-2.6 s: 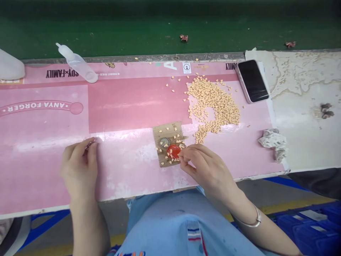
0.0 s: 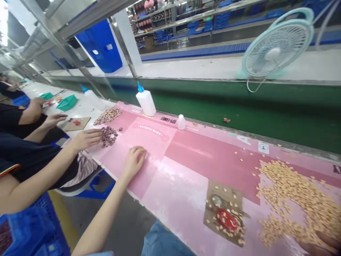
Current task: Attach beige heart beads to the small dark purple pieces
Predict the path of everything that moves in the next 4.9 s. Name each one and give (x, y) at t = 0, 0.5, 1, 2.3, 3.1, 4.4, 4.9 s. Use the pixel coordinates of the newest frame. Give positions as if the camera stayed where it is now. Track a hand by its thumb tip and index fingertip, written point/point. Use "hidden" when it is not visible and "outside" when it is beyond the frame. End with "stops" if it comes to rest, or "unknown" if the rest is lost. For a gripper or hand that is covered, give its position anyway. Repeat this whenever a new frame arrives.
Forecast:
small dark purple piece: hidden hidden hidden hidden (198, 190) (222, 226) (220, 223)
bunch of dark purple pieces: (109, 136) (107, 136) (133, 142) (181, 168) stops
left hand: (149, 155)/(147, 148) (117, 127)/(115, 125) (140, 141)/(138, 134) (164, 139)/(164, 136) (191, 189)/(199, 190) (217, 231)/(233, 242) (214, 231)/(229, 242)

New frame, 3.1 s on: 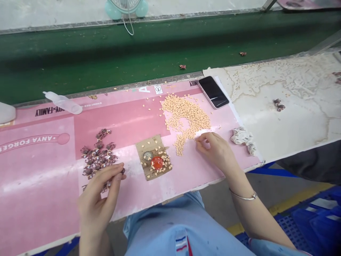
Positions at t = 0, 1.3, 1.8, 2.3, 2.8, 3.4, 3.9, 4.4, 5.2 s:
small dark purple piece: (122, 171) (149, 183) (148, 182) (154, 180) (149, 183) (133, 178) (134, 177) (145, 184) (148, 182)
beige heart bead: hidden hidden hidden (191, 155) (156, 185) (162, 167) (161, 165) (150, 183) (150, 181)
left hand: (117, 176)/(121, 171) (148, 188)/(158, 185) (147, 190)/(157, 187) (154, 189)/(163, 185) (148, 188)/(155, 186) (134, 182)/(135, 173) (133, 181)/(135, 181) (140, 190)/(142, 195) (145, 189)/(148, 193)
right hand: (201, 143)/(199, 143) (201, 150)/(203, 153) (201, 151)/(205, 155) (194, 156)/(200, 159) (160, 183)/(171, 187) (169, 166)/(171, 169) (169, 166)/(171, 167) (151, 184)/(169, 175) (157, 182)/(152, 192)

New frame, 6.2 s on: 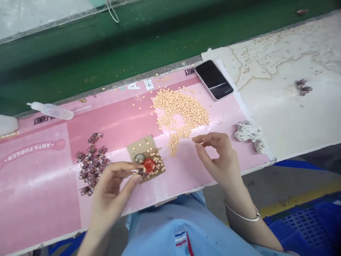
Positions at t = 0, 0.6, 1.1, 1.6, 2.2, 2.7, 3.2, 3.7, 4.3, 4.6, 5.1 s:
small dark purple piece: (140, 171) (97, 79) (114, 85) stops
small dark purple piece: hidden hidden hidden hidden hidden hidden hidden (99, 171) (100, 183) (119, 200) (126, 201)
beige heart bead: hidden hidden hidden hidden (176, 151) (142, 192) (140, 183) (147, 172) (137, 182) (121, 207) (124, 199)
left hand: (135, 171)/(131, 166) (100, 76)/(88, 74) unknown
right hand: (196, 147)/(200, 143) (190, 137)/(190, 140) (194, 140)/(196, 139) (191, 140)/(191, 138) (179, 152)/(181, 156) (147, 192)/(149, 209) (145, 182)/(146, 193) (154, 173)/(146, 177) (143, 179)/(141, 191) (125, 203)/(136, 228) (131, 214)/(127, 222)

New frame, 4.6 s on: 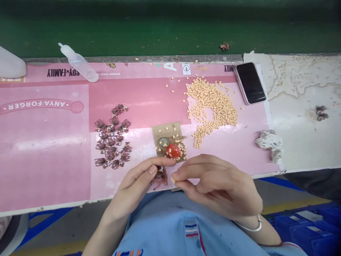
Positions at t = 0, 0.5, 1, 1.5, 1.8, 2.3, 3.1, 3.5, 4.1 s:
small dark purple piece: (159, 174) (163, 177) (155, 96) (144, 36) outside stops
small dark purple piece: hidden hidden hidden hidden (127, 124) (130, 128) (134, 125) (126, 127) (139, 153)
beige heart bead: (173, 180) (167, 174) hidden hidden hidden hidden hidden hidden hidden
beige heart bead: hidden hidden hidden hidden hidden hidden (212, 133) (182, 154) (181, 157)
left hand: (158, 166)/(170, 163) (169, 166)/(177, 164) (145, 97)/(142, 98) (129, 46)/(121, 36) (123, 79)/(122, 75) (130, 130)/(132, 127) (136, 127)/(135, 123) (128, 129)/(129, 124) (137, 154)/(147, 149)
right hand: (176, 177)/(198, 202) (181, 189)/(173, 196) (227, 138)/(225, 137) (215, 131)/(213, 129) (214, 132)/(216, 129) (214, 132)/(214, 130) (215, 135)/(219, 135) (189, 153)/(187, 161) (189, 156)/(187, 166)

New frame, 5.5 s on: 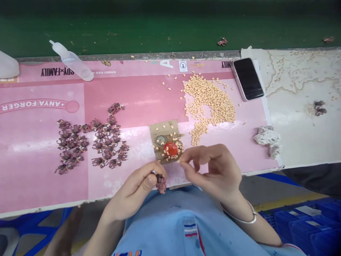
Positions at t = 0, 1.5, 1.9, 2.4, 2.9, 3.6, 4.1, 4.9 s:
small dark purple piece: (160, 183) (120, 44) (135, 43) stops
small dark purple piece: hidden hidden hidden hidden (118, 138) (163, 169) (161, 164) hidden
beige heart bead: hidden hidden hidden hidden (206, 130) (179, 170) (177, 168) (174, 165)
left hand: (157, 174)/(161, 189) (127, 47)/(123, 44) (122, 103)/(120, 103) (113, 109)/(115, 107) (118, 146)/(127, 140) (179, 168)/(173, 174) (169, 160)/(171, 167) (162, 161)/(171, 167)
right hand: (183, 160)/(196, 168) (239, 138)/(241, 142) (229, 138)/(232, 136) (214, 135)/(212, 133) (211, 136)/(210, 135) (183, 172)/(188, 188) (175, 165)/(169, 173) (177, 164)/(180, 165)

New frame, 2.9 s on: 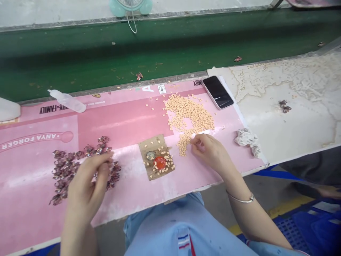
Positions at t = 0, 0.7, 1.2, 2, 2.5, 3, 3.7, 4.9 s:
small dark purple piece: (109, 161) (150, 184) (148, 180) hidden hidden (156, 177) (140, 170) (149, 190)
beige heart bead: (191, 141) (162, 184) (161, 182) (159, 180) (158, 183) (159, 178) (165, 165) (152, 191)
left hand: (110, 168)/(118, 161) (162, 182)/(161, 188) (154, 175)/(158, 181) (150, 177)/(158, 181) (148, 179)/(156, 182) (147, 178)/(155, 177) (137, 175)/(140, 172) (147, 188)/(147, 185)
right hand: (197, 145)/(195, 145) (166, 185)/(170, 200) (160, 179)/(154, 188) (163, 177)/(163, 179) (160, 182)/(164, 177) (163, 176)/(169, 173) (171, 164)/(173, 164) (160, 185)/(164, 191)

